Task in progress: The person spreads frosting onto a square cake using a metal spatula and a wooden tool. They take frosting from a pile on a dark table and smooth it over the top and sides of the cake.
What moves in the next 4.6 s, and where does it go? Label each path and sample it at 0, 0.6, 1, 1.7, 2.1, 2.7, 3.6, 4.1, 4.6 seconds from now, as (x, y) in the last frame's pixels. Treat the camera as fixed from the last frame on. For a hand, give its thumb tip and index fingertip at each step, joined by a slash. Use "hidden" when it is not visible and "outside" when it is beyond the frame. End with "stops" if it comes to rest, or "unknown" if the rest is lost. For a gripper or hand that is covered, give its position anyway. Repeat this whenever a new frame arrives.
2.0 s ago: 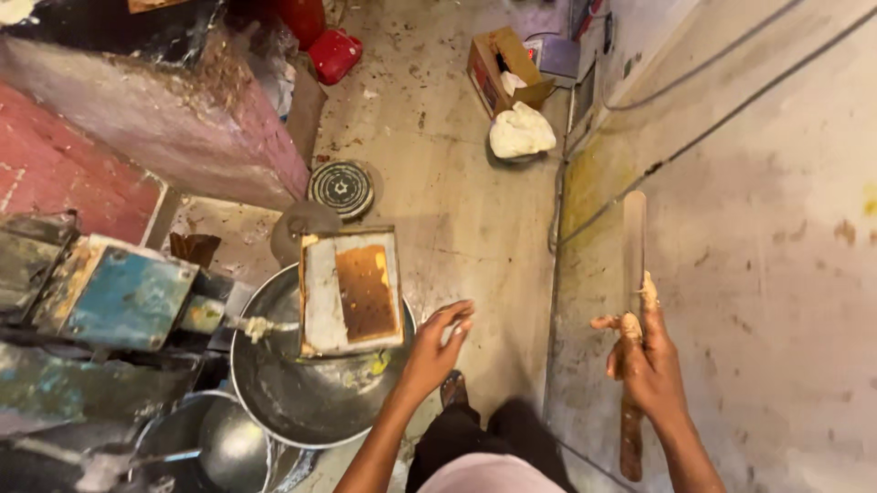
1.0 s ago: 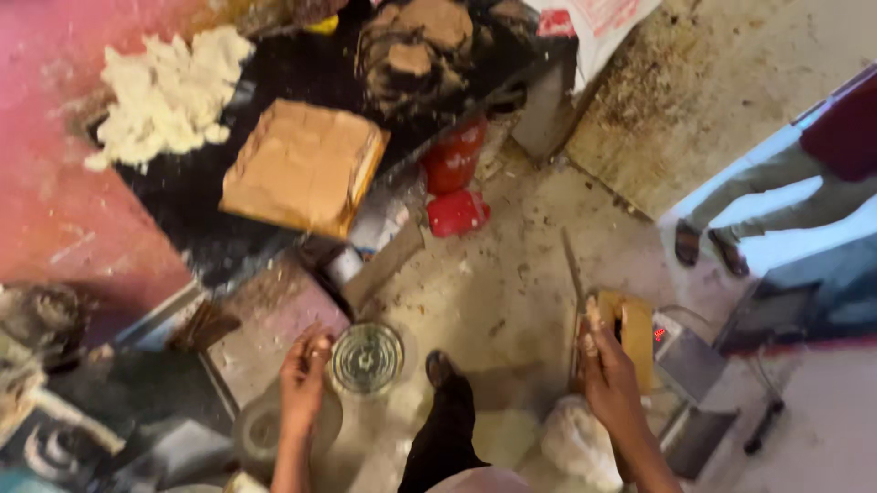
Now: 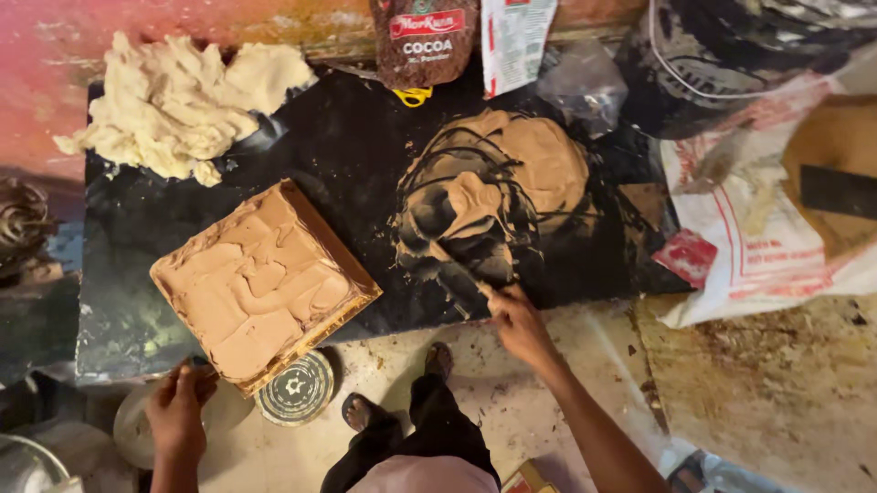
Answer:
long metal spatula with wooden handle: (486, 292) (480, 308) (452, 326) (392, 307) (207, 292) (104, 264) (231, 323) (543, 268) (542, 285)
left hand: (184, 369)/(190, 359) (131, 327)/(147, 329) (135, 288)/(134, 299) (190, 336)/(184, 343) (229, 439)/(232, 444) outside (204, 487)/(218, 486) (229, 388)/(266, 388) (217, 404)/(250, 390)
right hand: (500, 304)/(491, 291) (486, 309)/(475, 310) (472, 341)/(464, 344) (398, 314)/(389, 310) (218, 308)/(191, 299) (91, 329)/(111, 319) (193, 361)/(185, 360) (540, 284)/(538, 270) (541, 291)/(532, 282)

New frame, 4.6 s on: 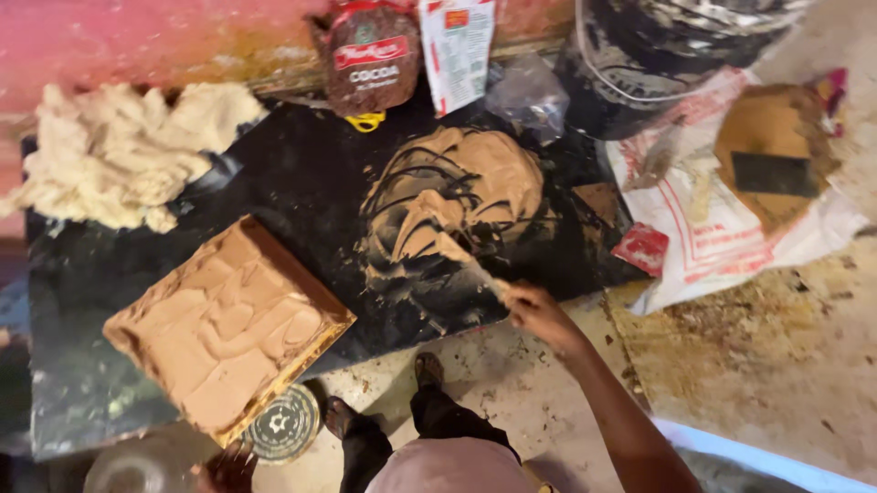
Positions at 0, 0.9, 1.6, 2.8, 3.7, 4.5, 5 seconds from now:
long metal spatula with wooden handle: (504, 290) (64, 312) (52, 281) (229, 351) (521, 247) (461, 262) (309, 330)
square chocolate-frosted cake on a board: (229, 329) (229, 329) (229, 311) (215, 311) (232, 309) (207, 323) (216, 309)
left hand: (189, 435)/(224, 417) (204, 436)/(217, 426) (223, 425)/(233, 418) (210, 431)/(222, 422) (220, 426)/(226, 417) (189, 441)/(195, 430) (171, 430)/(185, 415)
right hand: (504, 296)/(495, 288) (48, 382)/(62, 373) (48, 348)/(62, 338) (191, 399)/(187, 401) (518, 256)/(516, 245) (464, 277)/(460, 272) (322, 342)/(312, 334)

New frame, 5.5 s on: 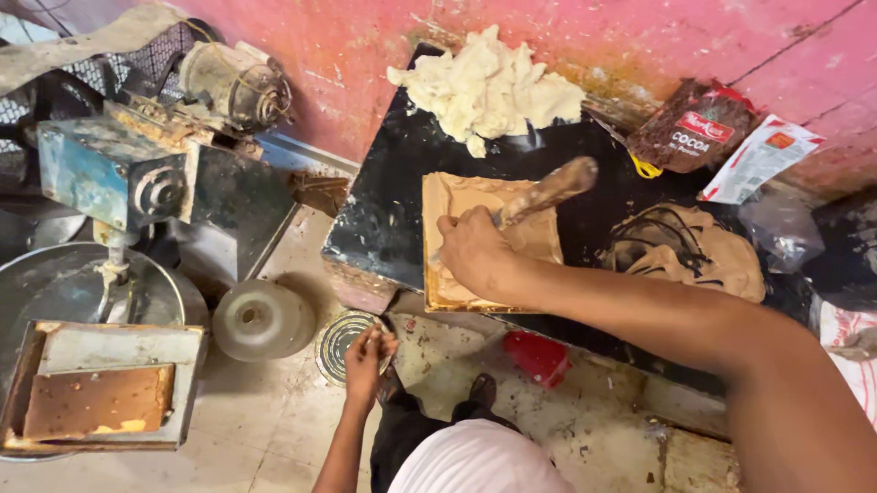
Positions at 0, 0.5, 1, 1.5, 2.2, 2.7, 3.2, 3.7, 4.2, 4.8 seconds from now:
long metal spatula with wooden handle: (507, 216) (513, 197) (565, 284) (740, 353) (723, 347) (591, 297) (507, 226) (509, 205) (588, 315) (720, 331)
square chocolate-frosted cake on a board: (491, 242) (491, 242) (491, 242) (491, 242) (500, 259) (487, 242) (490, 236) (490, 235) (497, 242) (500, 249)
left hand: (375, 333)/(381, 326) (324, 360)/(333, 354) (344, 338)/(351, 332) (414, 311)/(437, 310) (429, 320)/(433, 321) (417, 308)/(423, 305) (421, 302)/(431, 304) (421, 303)/(431, 303) (422, 308)/(432, 308) (428, 314)/(433, 313)
right hand: (470, 256)/(471, 250) (464, 238)/(474, 238) (515, 288)/(506, 280) (728, 365)/(729, 357) (707, 343)/(704, 333) (599, 310)/(585, 304) (459, 262)/(459, 256) (464, 237)/(469, 231) (554, 316)/(546, 308) (710, 338)/(710, 330)

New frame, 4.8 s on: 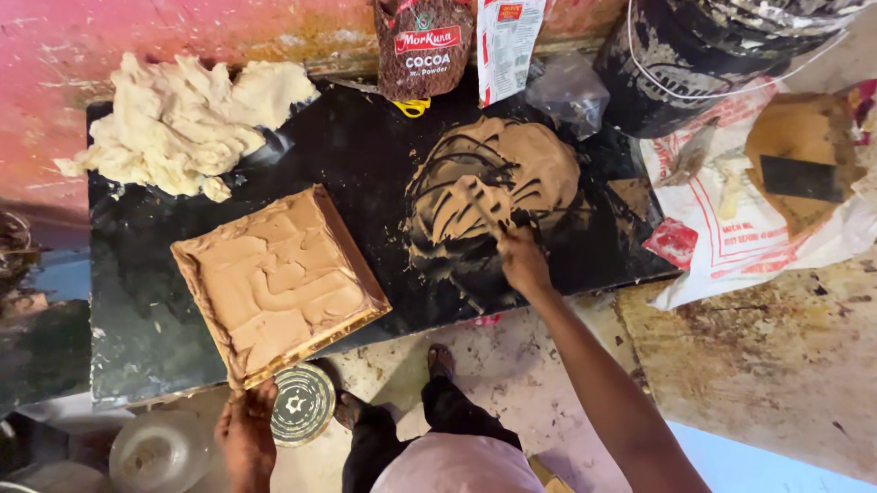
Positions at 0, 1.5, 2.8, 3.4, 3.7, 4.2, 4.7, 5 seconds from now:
long metal spatula with wooden handle: (507, 240) (218, 320) (210, 239) (528, 322) (609, 316) (510, 321) (491, 276) (505, 282)
left hand: (238, 394)/(247, 388) (183, 474)/(198, 460) (180, 486)/(198, 473) (284, 402)/(301, 396) (348, 408)/(353, 407) (329, 430)/(333, 422) (296, 424)/(302, 416) (308, 427)/(307, 420)
right hand: (502, 251)/(499, 244) (190, 381)/(193, 367) (178, 293)/(186, 292) (522, 344)/(524, 321) (609, 335)/(609, 311) (520, 345)/(519, 324) (492, 289)/(492, 272) (509, 306)/(508, 272)

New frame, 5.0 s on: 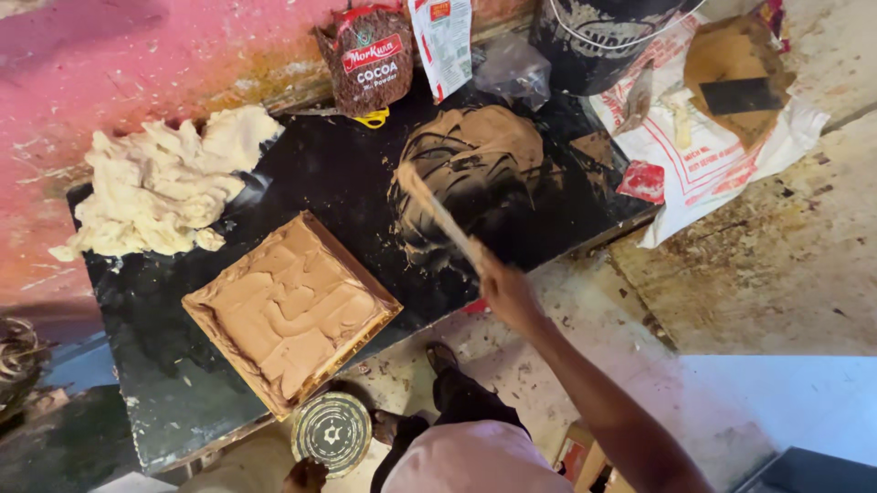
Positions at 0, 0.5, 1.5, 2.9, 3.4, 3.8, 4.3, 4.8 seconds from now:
long metal spatula with wooden handle: (473, 253) (512, 225) (497, 214) (439, 254) (463, 258) (470, 261) (476, 253) (504, 234)
left hand: (327, 442)/(324, 436) (315, 470)/(317, 467) (323, 440)/(319, 430) (339, 454)/(337, 448) (326, 459)/(324, 455) (315, 460)/(314, 453) (373, 418)/(375, 403) (421, 292)/(426, 276)
right hand: (482, 275)/(473, 243) (507, 232)/(504, 207) (505, 239)/(497, 217) (450, 271)/(442, 255) (469, 272)/(463, 262) (476, 257)/(476, 250) (479, 262)/(478, 261) (504, 237)/(505, 247)

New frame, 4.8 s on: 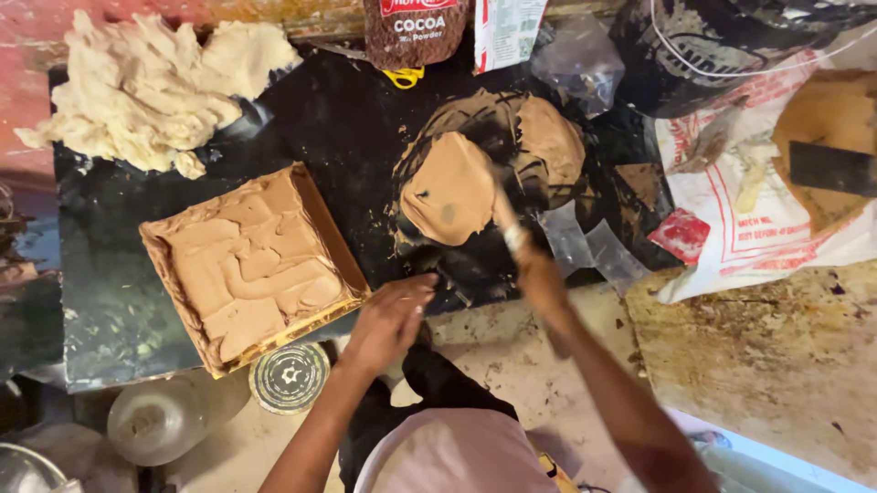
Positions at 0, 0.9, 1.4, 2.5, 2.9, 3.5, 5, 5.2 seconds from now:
long metal spatula with wooden handle: (521, 249) (511, 232) (446, 308) (446, 226) (395, 296) (353, 267) (413, 241) (406, 236)
left hand: (415, 302)/(424, 289) (100, 432)/(67, 435) (90, 399)/(50, 394) (419, 313)/(423, 298) (355, 371)/(359, 355) (315, 357)/(326, 344) (161, 314)/(159, 315) (188, 367)/(191, 370)
right hand: (520, 253)/(518, 263) (506, 247)/(506, 223) (450, 316)/(444, 296) (453, 213)/(445, 203) (504, 138)/(500, 118) (350, 245)/(349, 228) (402, 236)/(405, 234) (390, 232)/(388, 210)

